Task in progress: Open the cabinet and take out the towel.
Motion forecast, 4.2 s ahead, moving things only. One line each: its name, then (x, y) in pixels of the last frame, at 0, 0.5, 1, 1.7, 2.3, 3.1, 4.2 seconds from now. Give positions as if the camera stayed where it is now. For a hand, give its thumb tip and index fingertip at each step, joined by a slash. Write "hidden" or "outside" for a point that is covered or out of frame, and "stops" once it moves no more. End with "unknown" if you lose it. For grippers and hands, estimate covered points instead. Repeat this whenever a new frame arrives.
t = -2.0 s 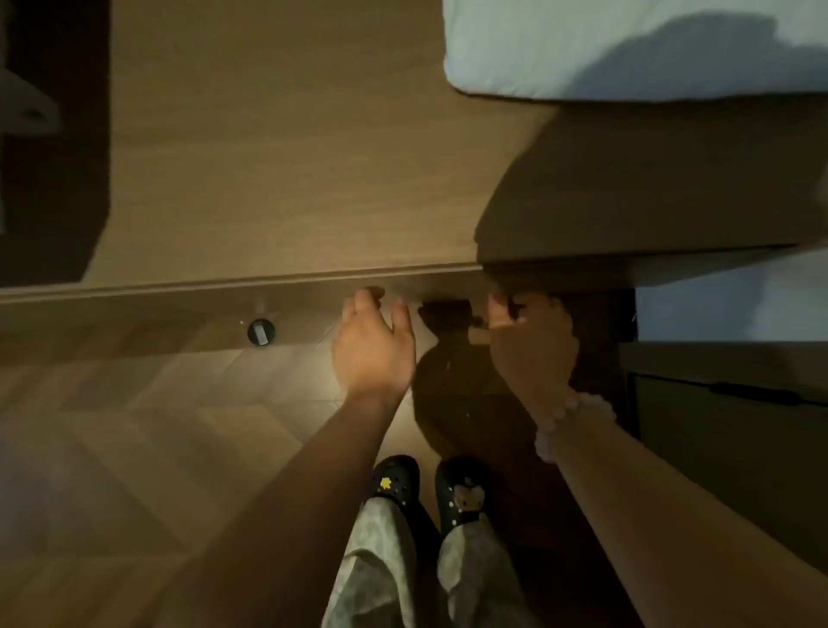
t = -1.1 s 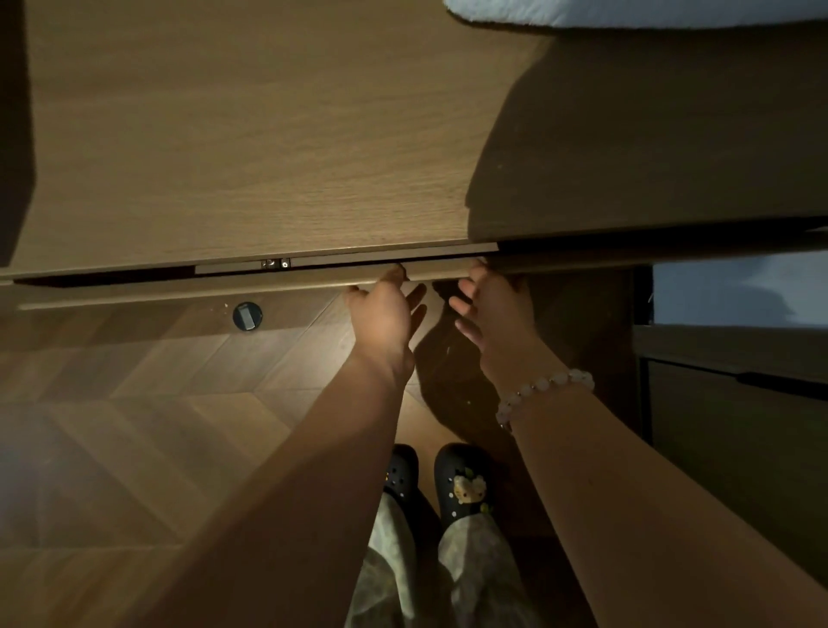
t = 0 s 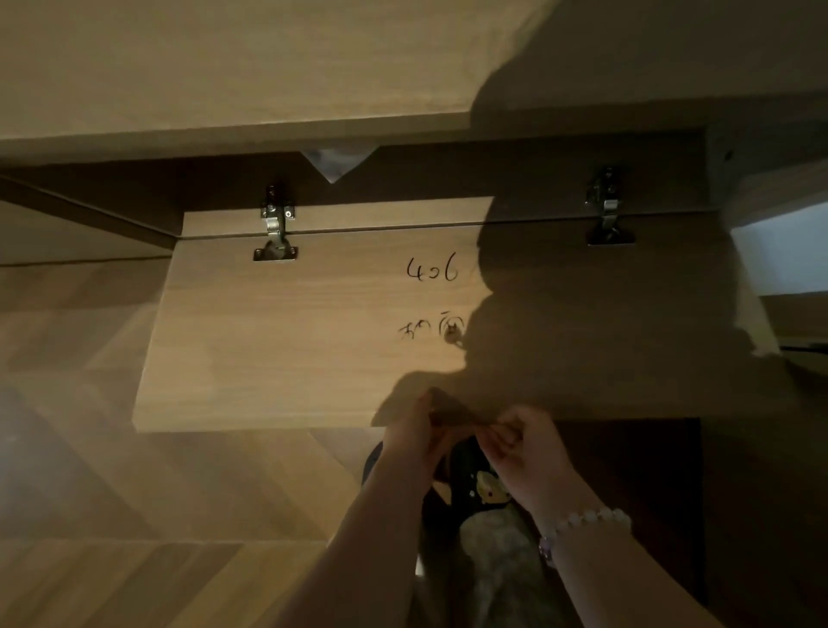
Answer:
wooden flap cabinet door: (453, 324) (452, 305) (453, 316) stops
white socks: hidden hidden hidden hidden (351, 124) (401, 194) (446, 258)
left hand: (439, 396)/(448, 401) (424, 376)/(434, 376) (421, 374)/(434, 372) (344, 180)/(335, 177) (375, 136)/(345, 98) (437, 229)/(376, 177) (492, 272)/(466, 241)
right hand: (493, 425)/(518, 423) (477, 395)/(489, 392) (478, 371)/(487, 390) (471, 194)/(485, 176) (483, 202)/(508, 172) (476, 197)/(500, 170) (473, 209)/(498, 194)

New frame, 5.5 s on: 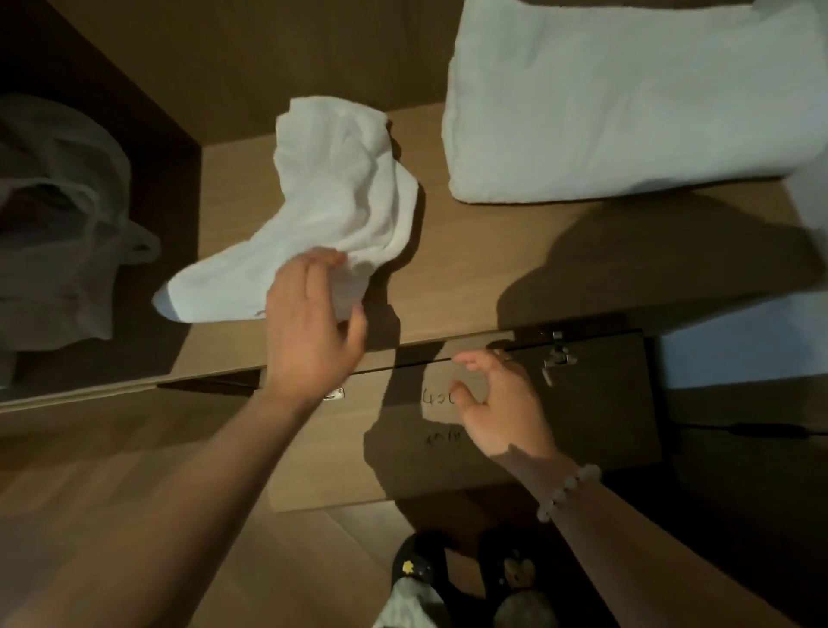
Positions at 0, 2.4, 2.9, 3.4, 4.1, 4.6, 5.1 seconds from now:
white towel with faint yellow stain: hidden (377, 349) (396, 353) (415, 355) (423, 399) (389, 322) hidden
crumpled white towel: hidden (522, 319) (519, 311) (490, 335) (493, 375) (517, 295) hidden
left hand: (356, 293)/(334, 249) (447, 352)/(426, 348) unknown
right hand: (450, 374)/(448, 342) (473, 335)/(486, 314) (489, 319)/(526, 304) (443, 335)/(465, 320) (445, 398)/(492, 358) unknown

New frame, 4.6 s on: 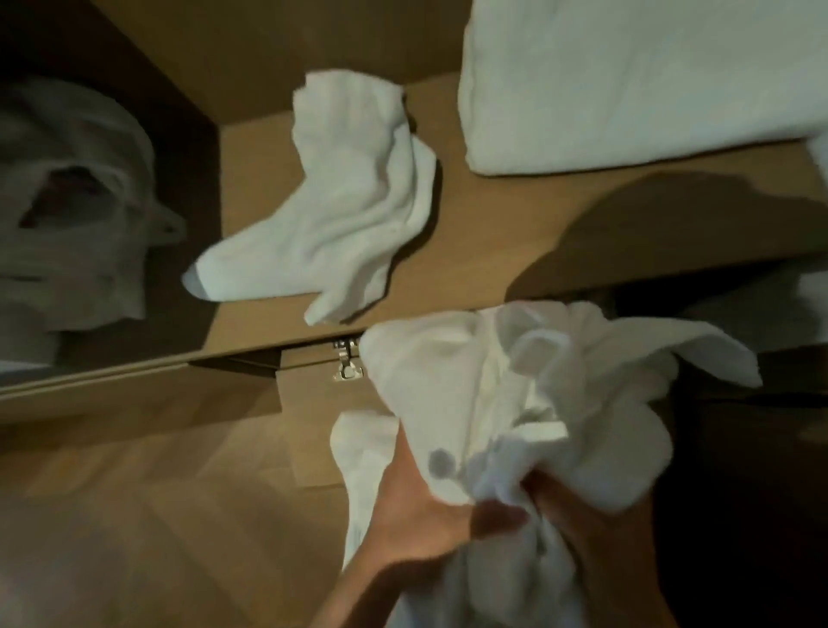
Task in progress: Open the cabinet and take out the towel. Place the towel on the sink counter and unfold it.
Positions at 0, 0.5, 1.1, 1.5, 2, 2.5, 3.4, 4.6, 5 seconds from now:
white towel with faint yellow stain: (413, 274) outside outside (373, 81) (370, 66) (352, 123) hidden hidden hidden
crumpled white towel: (545, 248) outside outside (536, 68) (528, 75) (561, 16) (348, 37) stops

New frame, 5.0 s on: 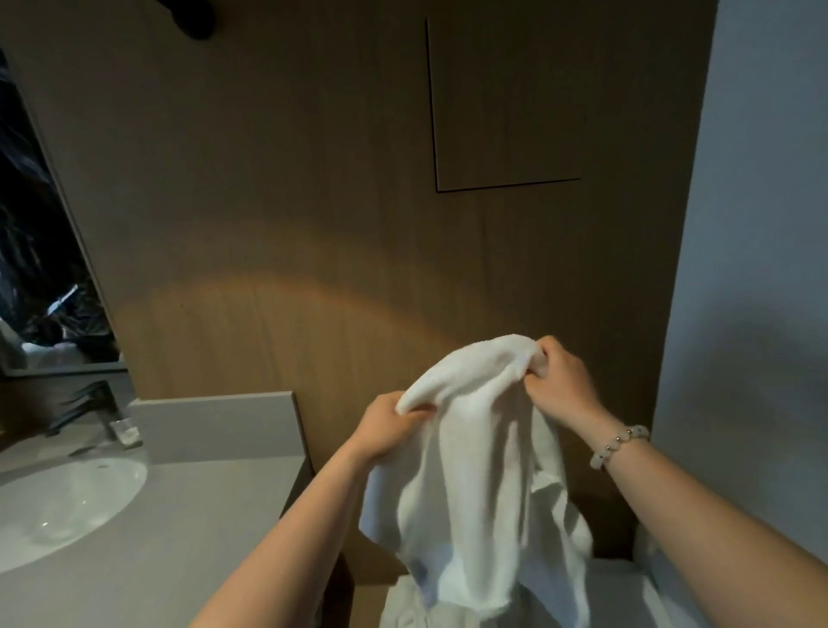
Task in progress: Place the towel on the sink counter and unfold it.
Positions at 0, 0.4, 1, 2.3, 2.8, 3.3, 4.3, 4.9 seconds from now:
white towel with faint yellow stain: (476, 479) (450, 548) (307, 623) outside outside (250, 617) (290, 593) (290, 593)
crumpled white towel: (433, 609) (433, 609) (433, 609) (433, 609) (433, 609) (433, 609) (433, 609) outside
left hand: (431, 407)/(429, 412) (381, 406)/(386, 408) (244, 521)/(233, 511) (154, 488)/(150, 496) unknown
right hand: (526, 370)/(526, 359) (451, 456)/(442, 428) (266, 489)/(268, 491) (252, 502)/(259, 513) unknown

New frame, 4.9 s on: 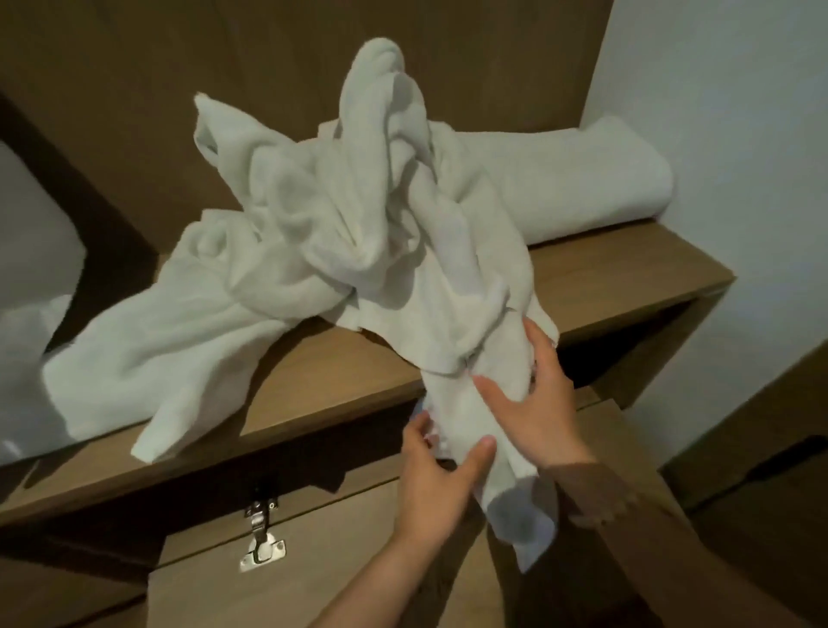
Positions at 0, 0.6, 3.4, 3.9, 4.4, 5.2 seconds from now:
wooden flap cabinet door: (388, 563) (388, 563) (360, 486) (354, 464) hidden hidden
white towel with faint yellow stain: (28, 285) (28, 285) (28, 285) (28, 285) (28, 285) outside
crumpled white towel: (408, 259) (307, 144) (332, 205) stops
left hand: (494, 433)/(431, 402) (265, 66)/(254, 37) unknown
right hand: (471, 370)/(517, 306) (346, 118)/(354, 30) (445, 433)/(443, 386) (324, 416)/(362, 381) unknown

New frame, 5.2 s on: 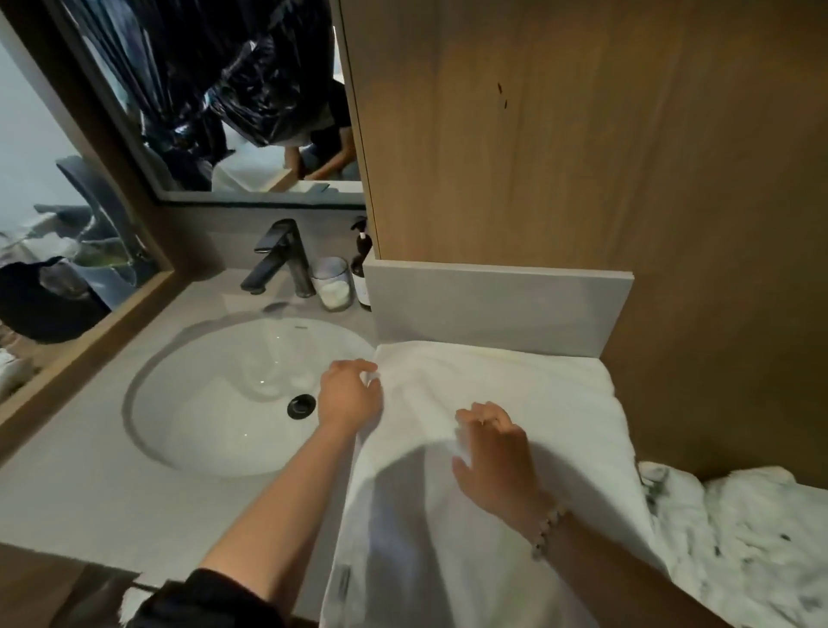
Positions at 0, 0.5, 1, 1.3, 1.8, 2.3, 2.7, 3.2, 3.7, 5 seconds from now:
white towel with faint yellow stain: (485, 492) (492, 491) (500, 489) (505, 489) (510, 474) (515, 469) (506, 471) (508, 474) (478, 483) (487, 476)

